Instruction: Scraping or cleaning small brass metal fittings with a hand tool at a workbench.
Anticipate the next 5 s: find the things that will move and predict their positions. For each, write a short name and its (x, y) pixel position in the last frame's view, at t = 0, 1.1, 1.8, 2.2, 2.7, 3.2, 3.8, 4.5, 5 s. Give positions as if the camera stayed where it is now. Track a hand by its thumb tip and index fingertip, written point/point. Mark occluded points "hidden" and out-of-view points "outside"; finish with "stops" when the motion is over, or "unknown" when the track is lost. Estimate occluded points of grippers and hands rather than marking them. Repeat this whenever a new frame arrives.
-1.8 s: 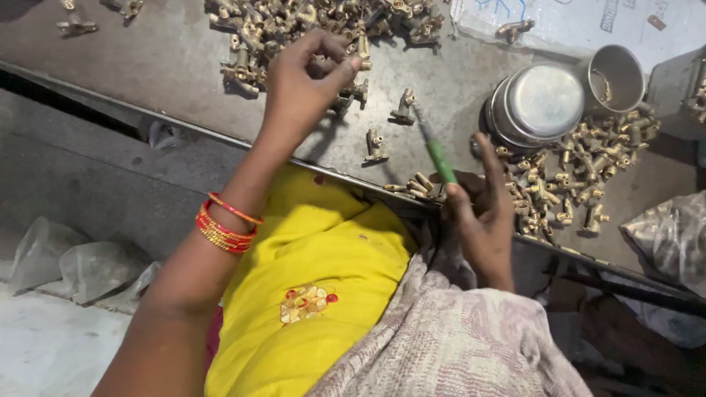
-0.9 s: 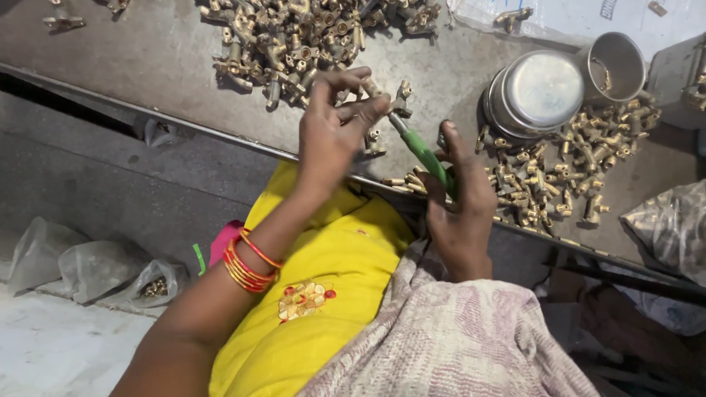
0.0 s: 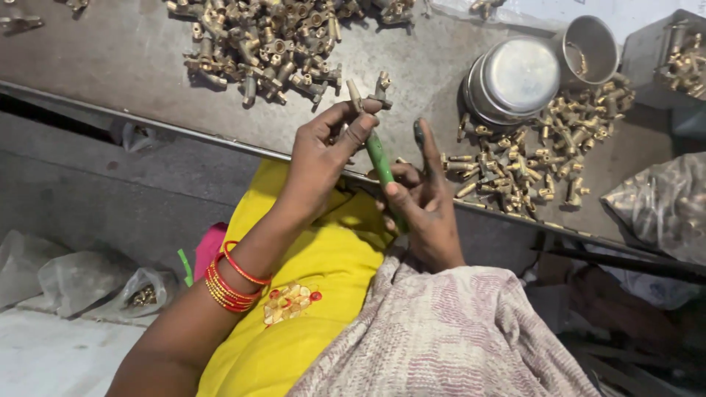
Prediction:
green-handled hand tool: (379, 163) (371, 224) (354, 226) (373, 175) (357, 176) (374, 161) (386, 162) (389, 148) (433, 140)
brass valve fitting: hidden hidden hidden hidden (308, 88) (345, 94) (352, 93) (350, 93) (380, 111)
left hand: (368, 120)/(376, 104) (399, 140)/(405, 154) (404, 146)/(402, 155) (381, 104)/(378, 112) (282, 48)/(314, 51) (332, 72)/(340, 56) (344, 89)/(355, 61) (344, 91)/(350, 63) (310, 95)/(316, 79)
right hand: (389, 187)/(429, 125) (357, 158)/(438, 79) (396, 118)/(386, 82) (383, 173)/(397, 127) (372, 197)/(392, 145) (390, 178)/(413, 123) (412, 179)/(393, 164) (399, 169)/(420, 117) (457, 156)/(468, 104)

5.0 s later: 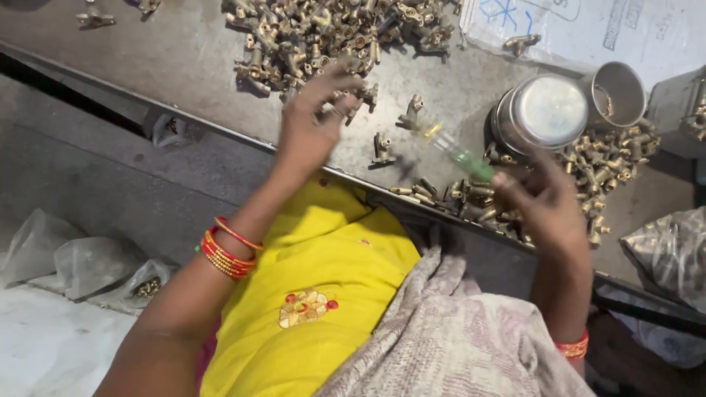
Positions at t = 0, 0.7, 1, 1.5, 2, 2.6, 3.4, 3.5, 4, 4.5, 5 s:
green-handled hand tool: (472, 163) (437, 163) (436, 160) (455, 161) (432, 159) (450, 210) (434, 200) (432, 199) (422, 188) (411, 250) (404, 251)
brass valve fitting: (365, 96) (392, 101) (394, 104) (401, 109) (397, 119) (387, 133) (373, 153) (379, 151) hidden hidden hidden
left hand: (360, 106)/(367, 91) (374, 95)/(372, 90) (368, 95)/(378, 81) (385, 107)/(404, 91) (398, 102)/(390, 87) (423, 149)/(426, 144) (380, 164)/(387, 115) (384, 162)/(388, 111) (424, 145)/(428, 134) (460, 177)/(455, 183) (454, 177)/(456, 184)
right hand: (495, 181)/(511, 132) (449, 191)/(481, 147) (448, 187)/(474, 134) (455, 181)/(485, 130) (440, 184)/(453, 142) (461, 232)/(501, 186) (451, 215)/(468, 176) (448, 215)/(465, 175) (430, 206)/(458, 153) (428, 174)/(512, 107) (437, 165)/(509, 121)

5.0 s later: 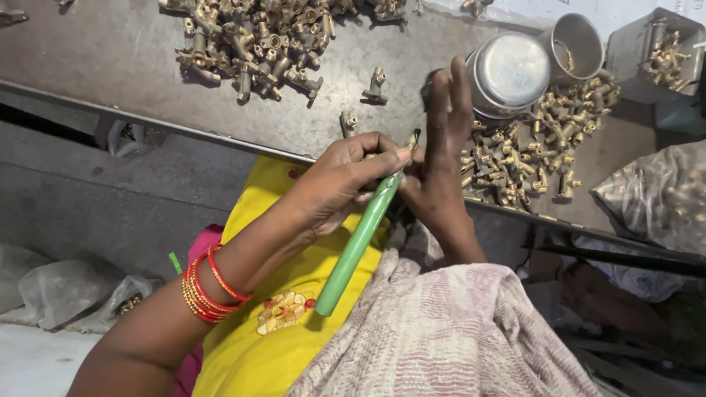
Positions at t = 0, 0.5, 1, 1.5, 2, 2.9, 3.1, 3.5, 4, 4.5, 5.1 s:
green-handled hand tool: (361, 238) (358, 231) (368, 176) (349, 162) (376, 148) (376, 152) (371, 163) (492, 83) (376, 153) (375, 148) (370, 177)
brass valve fitting: hidden (365, 150) (326, 121) (322, 110) (339, 92) (327, 86) (333, 118) outside hidden hidden hidden
brass valve fitting: (307, 85) (307, 85) (307, 85) (307, 85) (307, 85) (307, 85) (307, 85) (307, 85) (321, 97) (337, 96) hidden
left hand: (399, 156)/(405, 164) (403, 156)/(402, 162) (365, 115)/(352, 115) (296, 65)/(324, 71) (330, 86)/(340, 68) (324, 85)/(328, 49) (329, 111)/(338, 87) (281, 87)/(287, 78) (305, 87)/(310, 78) (325, 103)/(336, 84) (310, 157)/(322, 126)
right hand: (386, 146)/(442, 92) (395, 117)/(414, 71) (376, 186)/(399, 135) (360, 188)/(384, 126) (391, 170)/(417, 121) (388, 177)/(416, 114) (391, 181)/(411, 121) (488, 109)/(527, 64) (390, 179)/(414, 127) (385, 174)/(407, 119) (387, 187)/(401, 135)

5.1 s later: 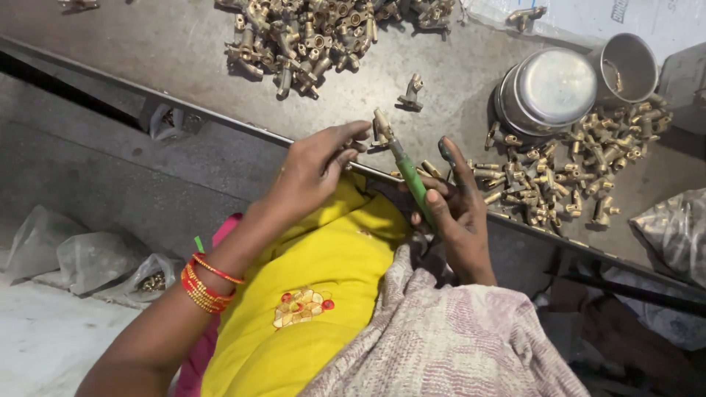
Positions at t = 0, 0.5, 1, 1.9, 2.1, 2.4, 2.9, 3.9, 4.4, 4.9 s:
green-handled hand tool: (413, 181) (396, 189) (392, 244) (389, 224) (398, 188) (397, 184) (392, 163) (420, 186) (409, 169) (519, 105)
brass valve fitting: hidden hidden hidden hidden (380, 136) (374, 126) (365, 110) (343, 58) (374, 122) outside
left hand: (354, 155)/(370, 126) (407, 122)/(417, 113) (441, 164)/(438, 169) (427, 152)/(424, 153) (414, 130)/(404, 132) (354, 80)/(361, 87) (362, 78)/(368, 74) (335, 57)/(339, 21) (371, 114)/(382, 89) (332, 54)/(329, 53)
right hand: (430, 192)/(448, 142) (422, 189)/(457, 103) (404, 159)/(483, 98) (433, 170)/(455, 110) (409, 198)/(429, 147) (404, 194)/(432, 140) (399, 189)/(441, 128) (436, 187)/(446, 134) (423, 191)/(448, 134) (528, 126)/(574, 81)

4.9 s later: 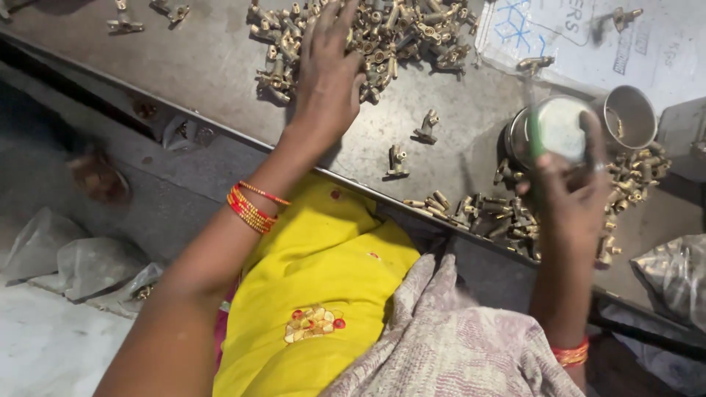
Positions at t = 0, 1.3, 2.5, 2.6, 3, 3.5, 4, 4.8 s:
green-handled hand tool: (536, 132) (457, 170) (428, 172) (428, 176) (405, 222) (418, 206) (400, 203) (433, 169)
brass valve fitting: hidden (416, 107) (392, 141) (396, 143) (414, 151) (427, 142) (426, 135) (389, 100)
left hand: (359, 72)/(356, 70) (431, 120)/(406, 123) (424, 140)/(428, 124) (429, 135)/(434, 122) (448, 148)/(449, 150) (460, 140)/(458, 150) (458, 133)/(453, 146) (388, 55)/(408, 75)
right hand: (544, 152)/(589, 113) (453, 190)/(487, 134) (433, 196)/(475, 146) (435, 194)/(475, 140) (437, 157)/(504, 84) (436, 137)/(513, 49) (456, 107)/(453, 64) (444, 184)/(477, 139)

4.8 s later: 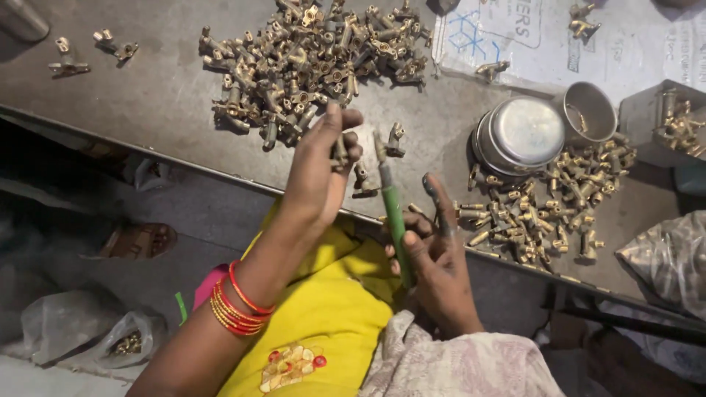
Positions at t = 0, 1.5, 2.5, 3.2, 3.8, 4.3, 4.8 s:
green-handled hand tool: (395, 218) (418, 232) (456, 202) (425, 189) (421, 185) (405, 186) (399, 184)
brass valve fitting: (341, 152) (320, 99) (395, 174) hidden hidden hidden hidden
brass valve fitting: hidden hidden hidden (349, 138) (358, 133) (373, 137) (364, 133)
left hand: (333, 110)/(358, 125) (333, 107)/(331, 77) (324, 131)/(329, 116) (331, 114)/(344, 112) (356, 128)/(358, 130) (363, 126)/(372, 104) (372, 126)/(375, 96)
right hand: (406, 236)/(436, 182) (435, 230)/(428, 182) (476, 221)/(481, 161) (438, 215)/(465, 165) (432, 211)/(456, 162) (419, 211)/(440, 160) (414, 207)/(434, 159)

